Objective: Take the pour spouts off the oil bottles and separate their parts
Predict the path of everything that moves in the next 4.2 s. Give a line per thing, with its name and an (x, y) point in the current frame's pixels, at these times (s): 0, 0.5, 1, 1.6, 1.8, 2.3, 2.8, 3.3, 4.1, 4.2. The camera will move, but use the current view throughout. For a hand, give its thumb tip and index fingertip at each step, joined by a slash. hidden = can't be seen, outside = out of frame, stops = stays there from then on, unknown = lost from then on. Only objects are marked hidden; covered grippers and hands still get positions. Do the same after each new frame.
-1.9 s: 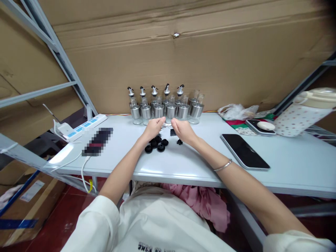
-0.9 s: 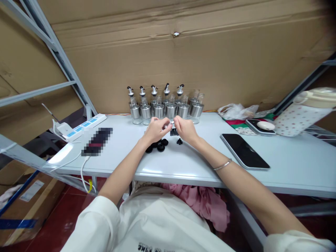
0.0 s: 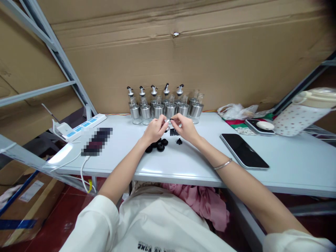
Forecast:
small black spout cap: (171, 120) (173, 126) (176, 131) (173, 134) (174, 137) (175, 140) (175, 141) stops
right hand: (172, 122)/(172, 122) (173, 130)/(174, 130) (177, 133)/(178, 134) (173, 133)/(181, 139) (174, 137)/(181, 140) (174, 139)/(178, 141) (173, 143)/(177, 142) (175, 140)/(178, 140) (176, 143)/(180, 141) (175, 143)/(179, 141)

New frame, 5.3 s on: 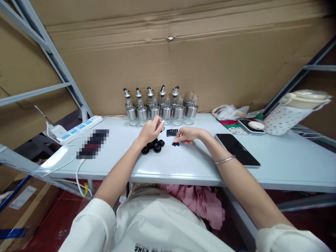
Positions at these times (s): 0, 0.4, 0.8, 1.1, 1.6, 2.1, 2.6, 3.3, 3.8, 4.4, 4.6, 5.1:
right hand: (172, 144)/(181, 142) (172, 143)/(181, 143) (172, 144)/(180, 142) (172, 143)/(180, 142) (172, 144)/(179, 142) (172, 143)/(180, 140) (172, 141)/(179, 139) (170, 145)/(176, 138) (174, 145)/(177, 136) (177, 143)/(180, 135) (178, 141)/(181, 134) (171, 137)/(178, 134)

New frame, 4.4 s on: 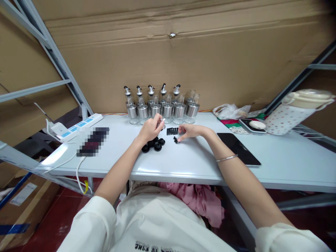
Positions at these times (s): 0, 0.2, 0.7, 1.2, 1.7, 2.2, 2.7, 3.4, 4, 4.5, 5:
white and silver pour spout: (163, 120) (163, 121) (163, 121) (163, 121) (164, 121) (163, 122) (166, 122) (177, 156) (165, 123) (165, 126) (166, 129)
left hand: (163, 122)/(162, 122) (163, 122)/(162, 122) (163, 122)/(162, 122) (163, 122)/(162, 122) (163, 122)/(162, 122) (163, 122)/(163, 122) (168, 127)/(165, 120) (161, 125)/(162, 126) (162, 125)/(162, 126) (172, 133)/(169, 125) (168, 135)/(169, 134)
right hand: (178, 142)/(180, 134) (178, 140)/(181, 133) (172, 136)/(178, 133) (177, 137)/(182, 131) (180, 139)/(183, 134) (175, 133)/(176, 131) (169, 119)/(171, 126) (165, 148)/(169, 138) (171, 129)/(167, 123) (169, 122)/(166, 113) (172, 124)/(168, 124)

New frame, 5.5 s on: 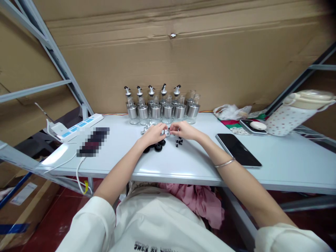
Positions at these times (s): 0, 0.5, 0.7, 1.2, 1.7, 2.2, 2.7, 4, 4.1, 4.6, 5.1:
white and silver pour spout: (166, 132) (165, 126) (165, 124) (163, 125) (164, 126) stops
left hand: (164, 135)/(167, 131) (163, 130)/(166, 126) (163, 129)/(166, 124) (166, 128)/(164, 124) (165, 129)/(164, 126) (166, 130)/(165, 126) (165, 130)/(165, 127) stops
right hand: (170, 133)/(171, 133) (173, 127)/(178, 129) (180, 135)/(181, 135) (178, 136)/(182, 138) (179, 132)/(182, 133) (175, 137)/(178, 134) (176, 139)/(178, 135) (183, 133)/(182, 135) (186, 136)/(187, 138) (184, 139)/(182, 139) (184, 146)/(178, 144)

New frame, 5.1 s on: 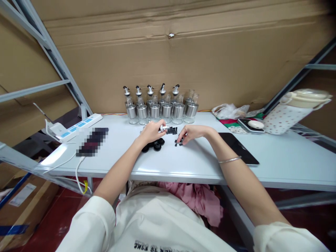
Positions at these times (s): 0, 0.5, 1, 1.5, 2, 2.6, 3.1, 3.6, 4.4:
white and silver pour spout: (163, 128) (163, 128) (164, 128) (163, 128) (163, 129) (163, 129) (168, 123) (167, 119) (160, 119)
black round spout stopper: (160, 130) (159, 129) (160, 130) (159, 131) (160, 130) (160, 130) (167, 128) (171, 124) (163, 120)
left hand: (164, 131)/(165, 128) (164, 131)/(165, 128) (164, 131)/(165, 129) (165, 132)/(165, 129) (164, 132)/(165, 129) (165, 132)/(165, 129) (170, 132)/(167, 129) (169, 126)/(163, 122) (160, 121)/(159, 120)
right hand: (183, 146)/(177, 144) (181, 139)/(179, 139) (187, 137)/(187, 136) (176, 135)/(180, 137) (172, 140)/(177, 142) (171, 138)/(176, 141) (168, 119)/(171, 124) (170, 121)/(166, 121) (160, 108)/(166, 122)

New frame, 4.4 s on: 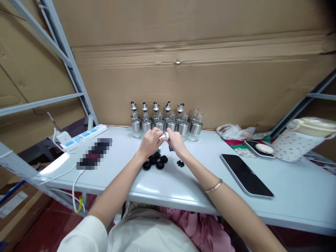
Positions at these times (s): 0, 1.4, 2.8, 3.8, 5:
white and silver pour spout: (164, 136) (159, 134) (143, 141) (145, 140) hidden
black round spout stopper: (168, 138) (164, 135) (167, 148) (164, 153) (164, 153)
left hand: (165, 138)/(163, 137) (160, 128)/(150, 138) (144, 141)/(140, 144) (145, 135)/(143, 138) (157, 131)/(159, 130)
right hand: (165, 126)/(170, 140) (163, 137)/(162, 135) (168, 150)/(164, 150) (166, 147)/(163, 149) (183, 98)/(182, 100)

